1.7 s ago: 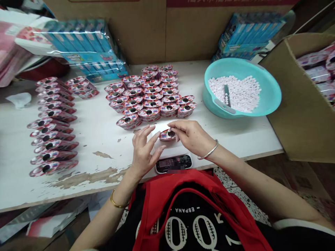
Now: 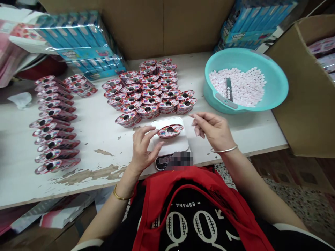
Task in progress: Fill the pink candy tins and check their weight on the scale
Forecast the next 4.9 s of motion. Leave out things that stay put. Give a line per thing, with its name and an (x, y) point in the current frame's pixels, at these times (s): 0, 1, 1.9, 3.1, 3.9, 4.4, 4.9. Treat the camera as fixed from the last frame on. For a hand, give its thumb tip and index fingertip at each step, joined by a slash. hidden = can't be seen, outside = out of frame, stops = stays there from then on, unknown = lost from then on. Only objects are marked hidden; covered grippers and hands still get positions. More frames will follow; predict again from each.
pink candy pouch: (170, 131) (168, 133) (93, 109) (113, 113) stops
pink candy pouch: (83, 86) (83, 86) (83, 86) (157, 125) (169, 133) stops
left hand: (161, 142)/(158, 130) (158, 138)/(157, 132) (96, 110)/(89, 102) (155, 130)/(154, 118) (138, 155)/(136, 149) stops
right hand: (193, 115)/(189, 116) (203, 136)/(200, 136) (202, 139)/(200, 138) (199, 137)/(199, 137) (190, 134)/(194, 138) (178, 110)/(181, 115) (212, 91)/(209, 86)

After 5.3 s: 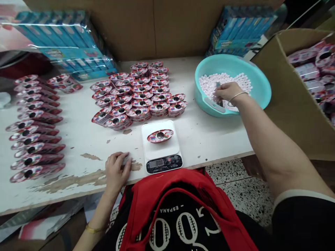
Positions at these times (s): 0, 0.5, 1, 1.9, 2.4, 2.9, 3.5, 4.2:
right hand: (216, 89)/(215, 93) (163, 132)/(160, 134) (161, 130)/(158, 135) (159, 130)/(155, 133) (215, 99)/(213, 99) (210, 94)/(209, 95) (162, 131)/(159, 132) (174, 134)/(177, 131)

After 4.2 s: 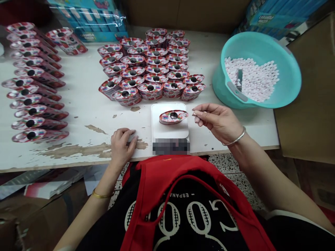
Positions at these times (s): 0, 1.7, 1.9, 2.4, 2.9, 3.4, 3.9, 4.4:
pink candy pouch: (65, 40) (59, 41) (50, 20) (173, 116) stops
left hand: (136, 136)/(135, 131) (62, 41)/(53, 33) (76, 41)/(54, 21) (172, 123)/(173, 110) (144, 130)/(145, 119) (169, 131)/(174, 117) (157, 127)/(160, 114) (138, 132)/(141, 123)
right hand: (194, 113)/(194, 111) (204, 126)/(201, 123) (199, 120)/(197, 119) (206, 131)/(202, 130) (203, 125)/(199, 126) (181, 113)/(182, 117) (168, 114)/(166, 111) (228, 79)/(226, 75)

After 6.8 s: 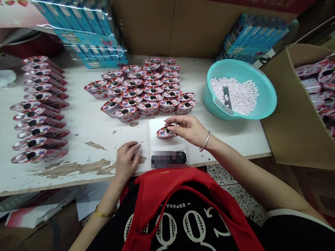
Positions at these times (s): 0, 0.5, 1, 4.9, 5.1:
left hand: (140, 151)/(141, 145) (140, 151)/(141, 145) (140, 151)/(141, 145) (130, 148)/(128, 140) (130, 156)/(128, 147)
right hand: (166, 128)/(164, 124) (185, 117)/(183, 110) (193, 124)/(192, 121) (241, 93)/(244, 96) (203, 109)/(203, 108)

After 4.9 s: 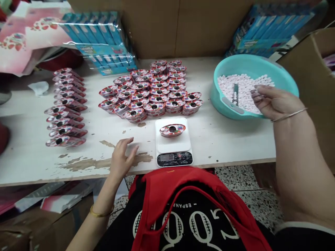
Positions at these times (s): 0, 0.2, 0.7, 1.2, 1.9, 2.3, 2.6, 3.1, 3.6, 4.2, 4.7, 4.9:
handful of pale pink candies: hidden hidden hidden hidden hidden hidden hidden (240, 93) (175, 124) (169, 127) (176, 125) (172, 126)
left hand: (137, 146)/(135, 139) (138, 154)/(136, 146) (138, 154)/(137, 147) (139, 154)/(137, 147) (146, 148)/(142, 136) (175, 141)/(176, 124) (157, 135)/(158, 121) (145, 149)/(147, 143) (144, 150)/(145, 146) stops
right hand: (253, 89)/(256, 92) (208, 108)/(207, 107) (173, 129)/(169, 132) (173, 123)/(170, 123) (185, 120)/(190, 120) (188, 103)/(187, 107) (227, 89)/(225, 85) (240, 91)/(236, 91) (175, 125)/(171, 129) (169, 125)/(166, 126) (173, 121)/(173, 117) (169, 122)/(169, 120)

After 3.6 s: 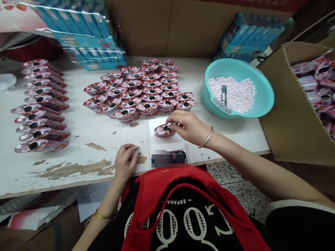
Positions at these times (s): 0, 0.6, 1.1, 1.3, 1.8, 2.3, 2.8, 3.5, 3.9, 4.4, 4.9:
pink candy pouch: (164, 130) (164, 130) (164, 130) (164, 130) (164, 130) (164, 130) (169, 131) (169, 132) (74, 122) (96, 114) (96, 114)
pink candy pouch: (40, 146) (40, 146) (40, 146) (40, 146) (40, 146) (40, 146) (40, 146) (40, 146) (40, 146) (40, 151) (148, 131)
handful of pale pink candies: (170, 125) (164, 128) (171, 126) (167, 127) (166, 126) (192, 119) (202, 135) (191, 146) (199, 148) (188, 147) (190, 146)
left hand: (138, 152)/(139, 147) (139, 152)/(139, 148) (140, 152)/(140, 148) (139, 152)/(139, 148) (138, 152)/(139, 148) (139, 152)/(140, 147) (163, 137)/(165, 128) (177, 139)/(175, 121) (85, 122)/(73, 114) (39, 157)/(29, 152) (149, 136)/(143, 128)
right hand: (170, 126)/(166, 129) (164, 126)/(162, 126) (168, 121)/(168, 118) (164, 123)/(164, 121) (163, 123)/(166, 127) (187, 112)/(186, 110) (202, 130)/(202, 129) (191, 136)/(186, 138) (196, 141)/(196, 137) (188, 145)/(187, 137) (189, 143)/(188, 140)

